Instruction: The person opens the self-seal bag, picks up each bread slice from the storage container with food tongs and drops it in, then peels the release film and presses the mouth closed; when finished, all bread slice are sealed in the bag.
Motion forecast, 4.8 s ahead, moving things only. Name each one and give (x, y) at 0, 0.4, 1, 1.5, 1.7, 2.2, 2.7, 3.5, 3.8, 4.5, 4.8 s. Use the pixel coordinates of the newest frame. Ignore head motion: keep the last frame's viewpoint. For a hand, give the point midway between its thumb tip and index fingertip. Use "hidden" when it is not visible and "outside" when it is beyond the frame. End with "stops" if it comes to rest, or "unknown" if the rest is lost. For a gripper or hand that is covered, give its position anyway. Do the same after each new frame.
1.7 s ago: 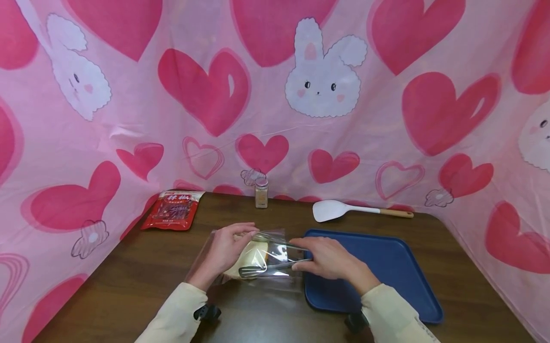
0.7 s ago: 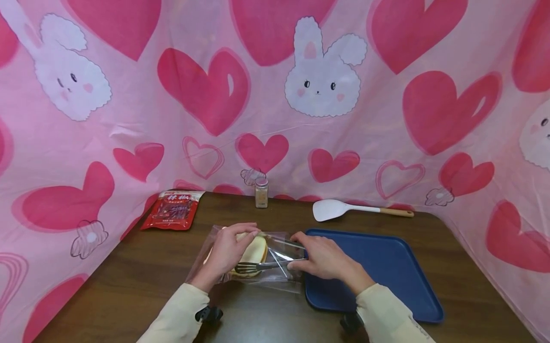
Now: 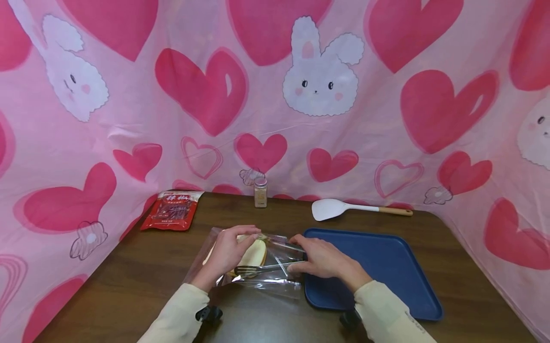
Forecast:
metal food tongs: (288, 255) (291, 254) (327, 253) (419, 247) (459, 256) (471, 280) (470, 284) (468, 292) stops
clear self-seal bag: (247, 260) (248, 259) (250, 258) (249, 260) (247, 262) (247, 262) (248, 263) (248, 258) (254, 247) (268, 233) (267, 227)
white bread slice: (249, 254) (249, 254) (249, 254) (249, 254) (249, 254) (249, 254) (245, 250) (245, 248) (244, 246) (255, 244) (258, 239)
white bread slice: (240, 274) (240, 274) (240, 274) (240, 274) (240, 274) (240, 274) (239, 269) (244, 264) (251, 250) (258, 231) (259, 227)
left hand: (257, 236) (256, 232) (249, 238) (246, 237) (241, 230) (245, 222) (248, 237) (244, 224) (239, 215) (232, 218) (229, 221)
right hand: (288, 259) (293, 258) (329, 257) (422, 261) (462, 275) (478, 305) (480, 301) (443, 265) (379, 251) (292, 237) (297, 224)

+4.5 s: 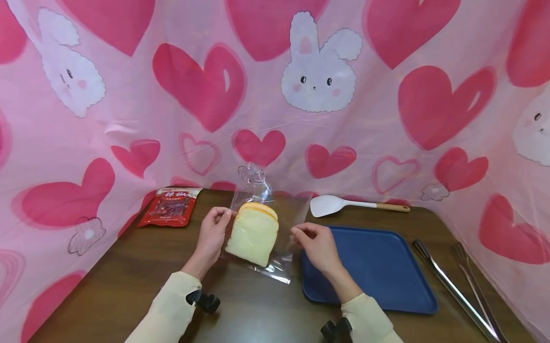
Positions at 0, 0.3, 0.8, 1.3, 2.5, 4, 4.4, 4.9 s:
clear self-seal bag: (266, 229) (265, 223) (263, 225) (259, 229) (263, 227) (254, 234) stops
white bread slice: (253, 236) (256, 232) (260, 242) (253, 249) (255, 243) (248, 256) stops
white bread slice: (256, 226) (257, 222) (258, 229) (252, 235) (253, 232) (239, 247) stops
left hand: (230, 214) (227, 217) (231, 222) (224, 219) (221, 193) (230, 197) (231, 198) (233, 200)
right hand: (291, 233) (295, 219) (294, 220) (291, 222) (295, 219) (226, 199) stops

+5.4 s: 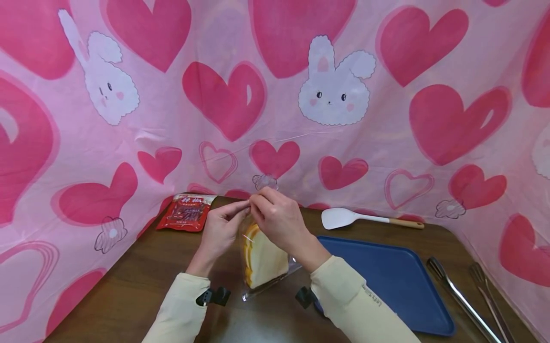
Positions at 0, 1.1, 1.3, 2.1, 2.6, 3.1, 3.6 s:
white bread slice: (256, 252) (256, 248) (257, 248) (263, 241) stops
thin clear release film strip: hidden (257, 195) (261, 194) (285, 185) (310, 183) (327, 182) hidden
left hand: (249, 207) (254, 204) (253, 203) (244, 198) (242, 196) stops
right hand: (247, 206) (258, 192) (262, 192) (302, 180) (332, 176) (358, 172) (397, 174)

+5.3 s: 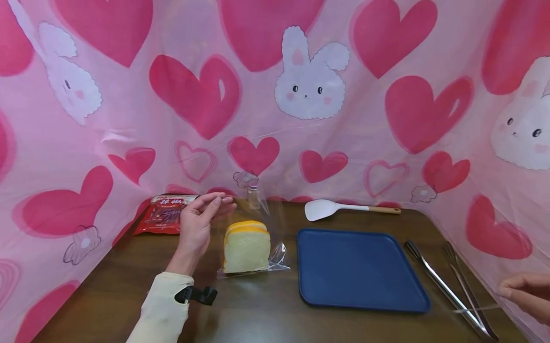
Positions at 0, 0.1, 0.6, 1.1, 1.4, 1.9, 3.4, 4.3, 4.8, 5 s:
white bread slice: (247, 252) (247, 251) (246, 252) (247, 252) (247, 251) (247, 252) (253, 242) (252, 245) stops
thin clear release film strip: hidden (475, 305) (425, 272) (411, 266) hidden hidden hidden hidden hidden hidden

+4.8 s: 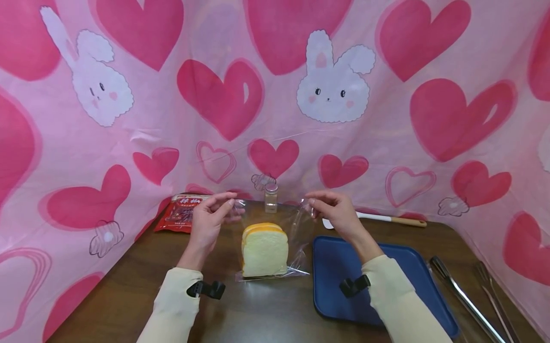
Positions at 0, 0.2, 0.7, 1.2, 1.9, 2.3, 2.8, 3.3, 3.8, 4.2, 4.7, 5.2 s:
left hand: (234, 198) (234, 200) (233, 202) (233, 205) (238, 200) (239, 201) (242, 203) (243, 204) (242, 204) (243, 206) (242, 242) (239, 239)
right hand: (309, 200) (309, 201) (313, 204) (313, 203) (318, 196) (265, 199) (251, 218) (262, 217) (304, 217) (314, 217) (313, 216) (306, 248)

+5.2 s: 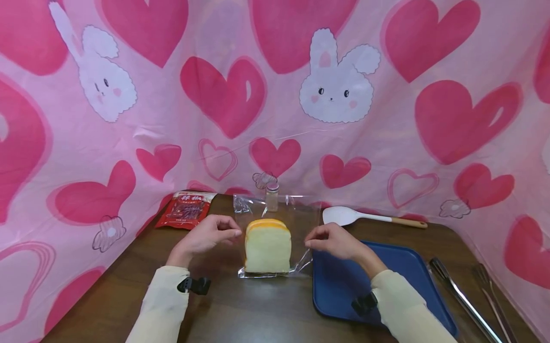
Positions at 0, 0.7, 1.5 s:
clear self-seal bag: (274, 236) (270, 244) (268, 258)
white bread slice: (268, 250) (259, 248) (258, 258)
white bread slice: (266, 237) (257, 255) (255, 269)
right hand: (306, 247) (301, 254) (298, 264)

